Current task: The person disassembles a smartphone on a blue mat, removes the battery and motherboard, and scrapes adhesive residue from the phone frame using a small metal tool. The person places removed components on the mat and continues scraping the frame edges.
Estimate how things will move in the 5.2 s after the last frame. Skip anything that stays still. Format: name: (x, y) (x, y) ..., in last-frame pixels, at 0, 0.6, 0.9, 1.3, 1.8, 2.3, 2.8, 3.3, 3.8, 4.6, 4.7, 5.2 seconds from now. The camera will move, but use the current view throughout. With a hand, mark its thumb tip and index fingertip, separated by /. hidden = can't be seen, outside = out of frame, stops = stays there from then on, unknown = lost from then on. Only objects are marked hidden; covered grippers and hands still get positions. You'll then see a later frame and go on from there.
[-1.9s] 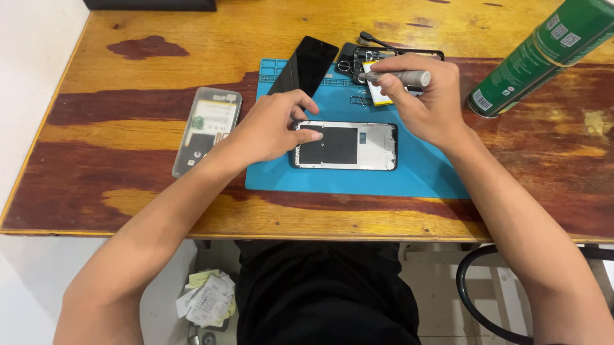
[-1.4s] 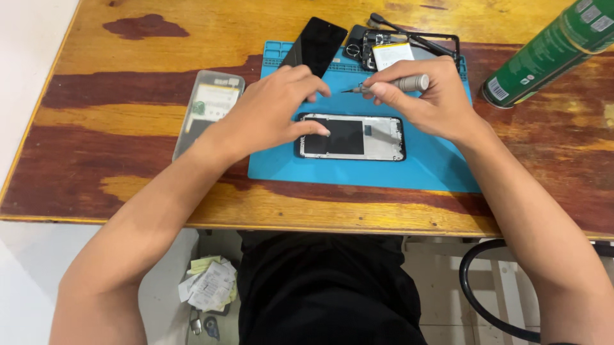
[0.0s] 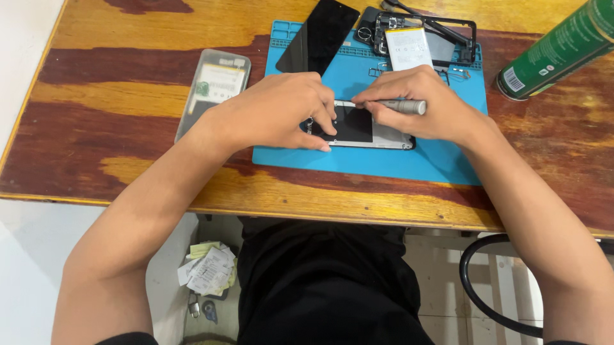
phone frame with black and silver plate: (361, 126) (359, 125) (363, 124) (368, 122) (370, 122) (369, 122) (369, 123) (367, 123) (359, 123) (372, 75) (367, 78) (356, 100)
small silver metal tool: (390, 105) (382, 109) (405, 98) (422, 85) (434, 80) (444, 78) (451, 77) (459, 77) (441, 66) (433, 59) (423, 63) (410, 87)
phone motherboard: hidden hidden hidden hidden hidden hidden hidden hidden hidden (336, 57) (332, 58) (337, 71)
left hand: (323, 153)/(330, 132) (324, 153)/(331, 131) (324, 149)/(344, 129) (343, 163)/(368, 122) (359, 164)/(367, 127) (355, 153)/(368, 131) (353, 152)/(367, 130) (351, 151)/(365, 128) (322, 150)/(318, 96) (336, 85)/(326, 38) (340, 65)/(332, 40) (339, 67)/(346, 52)
right hand: (371, 112)/(356, 104) (365, 113)/(351, 103) (383, 106)/(370, 98) (399, 90)/(384, 93) (412, 87)/(397, 95) (420, 86)/(409, 100) (426, 84)/(412, 100) (438, 81)/(422, 99) (410, 70)/(401, 75) (398, 62)/(397, 54) (393, 66)/(391, 58) (376, 80)/(377, 68)

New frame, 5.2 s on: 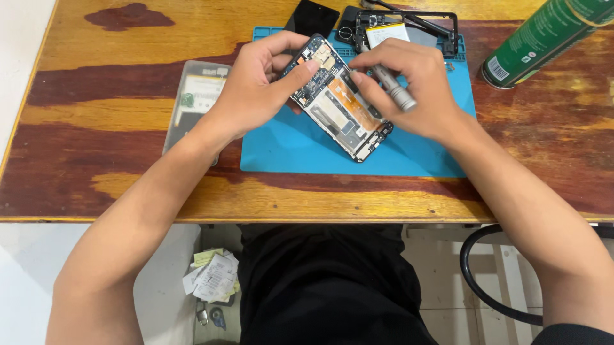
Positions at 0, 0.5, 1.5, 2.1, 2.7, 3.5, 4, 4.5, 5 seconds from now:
phone frame with black and silver plate: (338, 99) (338, 103) (335, 113) (341, 112) (347, 113) (332, 75) (334, 85) (329, 67) (325, 49)
small silver metal tool: (389, 81) (370, 95) (364, 102) (367, 82) (368, 76) (379, 72) (372, 79) (383, 69) (353, 93)
phone motherboard: (315, 71) (318, 73) (313, 80) (317, 84) (322, 82) (308, 52) (316, 63) (305, 47) (300, 78)
left hand: (315, 66)/(323, 51) (325, 75)/(328, 59) (323, 79)/(323, 63) (325, 81)/(325, 69) (331, 86)/(337, 61) (308, 52)/(311, 31) (325, 75)/(330, 34) (305, 50)/(309, 22) (255, 12)/(301, 36)
right hand: (354, 77)/(354, 65) (358, 80)/(355, 61) (351, 81)/(353, 69) (341, 65)/(341, 53) (338, 59)/(340, 51) (346, 56)/(347, 36) (347, 52)/(348, 44) (347, 48)/(357, 36) (353, 64)/(342, 50)

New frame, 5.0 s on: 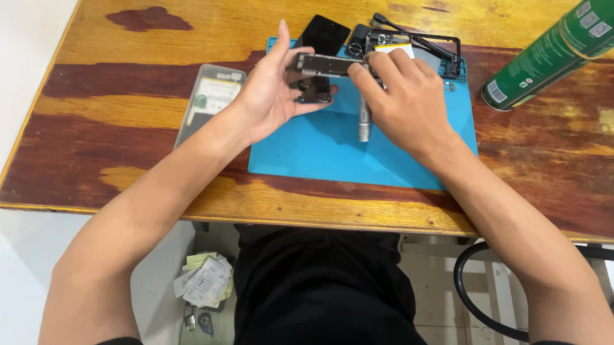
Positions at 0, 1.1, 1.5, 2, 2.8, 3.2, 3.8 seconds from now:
phone frame with black and silver plate: (342, 66) (364, 59) (362, 114) (341, 117) (346, 125) (345, 134) (349, 139)
small silver metal tool: (365, 107) (397, 80) (402, 97) (369, 145) (400, 111) (399, 116) (358, 119)
phone motherboard: (314, 90) (301, 66) (306, 72) (287, 82) (294, 69) stops
left hand: (280, 27)/(318, 52) (306, 73)/(316, 43) (312, 60)/(321, 47) (321, 78)/(324, 80) (310, 161)/(329, 102) (304, 163)/(333, 108) (299, 160)/(312, 107)
right hand: (366, 81)/(357, 68) (385, 61)/(393, 49) (370, 95)/(367, 91) (356, 134)/(354, 117) (369, 110)/(361, 105) (358, 131)/(349, 132) (341, 120)/(327, 112)

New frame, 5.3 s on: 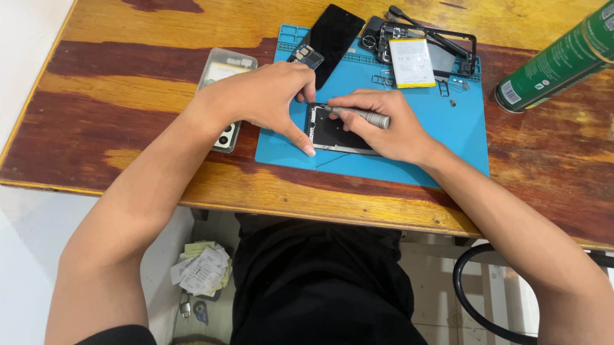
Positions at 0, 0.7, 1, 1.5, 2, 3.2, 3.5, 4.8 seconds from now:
small silver metal tool: (357, 116) (358, 116) (356, 119) (359, 121) (359, 119) (359, 116) (355, 122) (406, 101)
left hand: (305, 157)/(304, 100) (305, 156)/(304, 99) (306, 156)/(305, 101) (305, 156)/(304, 102) (305, 156)/(304, 102) (305, 156)/(304, 102) (306, 155)/(303, 102) (320, 150)/(319, 105)
right hand: (343, 115)/(329, 105) (342, 116)/(329, 104) (341, 121)/(327, 108) (341, 123)/(325, 113) (341, 119)/(325, 111) (342, 116)/(328, 106) (339, 122)/(329, 111) (383, 102)/(376, 108)

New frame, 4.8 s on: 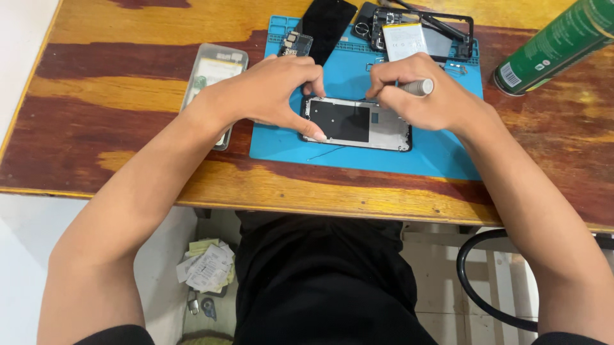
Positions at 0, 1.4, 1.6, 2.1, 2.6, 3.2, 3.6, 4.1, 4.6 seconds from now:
small silver metal tool: (405, 89) (389, 92) (384, 97) (393, 91) (383, 95) (351, 107) (360, 106) (383, 97) (402, 88)
left hand: (317, 143)/(315, 97) (318, 127)/(326, 93) (317, 131)/(326, 94) (317, 130)/(329, 95) (316, 129)/(329, 95) (317, 130)/(328, 90) (316, 130)/(328, 93) stops
right hand: (381, 90)/(374, 97) (372, 102)/(354, 90) (368, 107)/(351, 95) (374, 105)/(356, 94) (363, 108)/(344, 94) (340, 118)/(325, 104) (345, 116)/(336, 107) (360, 99)/(352, 97) (373, 95)/(365, 99)

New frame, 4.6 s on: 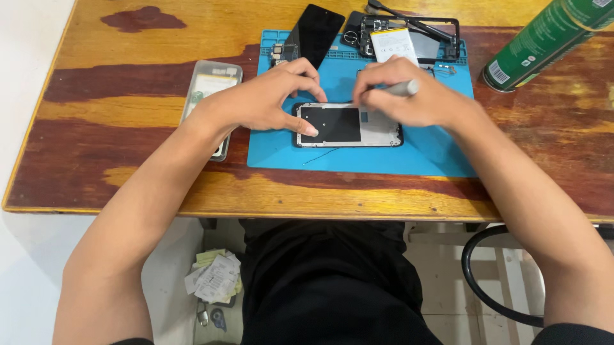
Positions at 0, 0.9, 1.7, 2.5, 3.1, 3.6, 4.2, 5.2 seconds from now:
phone frame with black and silver plate: (347, 125) (350, 125) (350, 125) (351, 124) (352, 125) (363, 124) stops
small silver metal tool: (391, 92) (411, 82) (427, 72) (430, 74) (423, 78) (425, 84) (424, 85) (430, 83)
left hand: (310, 137)/(323, 105) (311, 138)/(324, 104) (312, 138)/(326, 105) (312, 136)/(326, 105) (312, 137)/(325, 106) (363, 169)/(377, 122) (357, 152)/(377, 122) (355, 153)/(375, 122)
right hand: (365, 101)/(357, 105) (388, 90)/(382, 99) (403, 86)/(396, 100) (410, 87)/(407, 96) (406, 89)/(403, 97) (403, 96)/(396, 96) (403, 96)/(393, 98) (410, 95)/(400, 94)

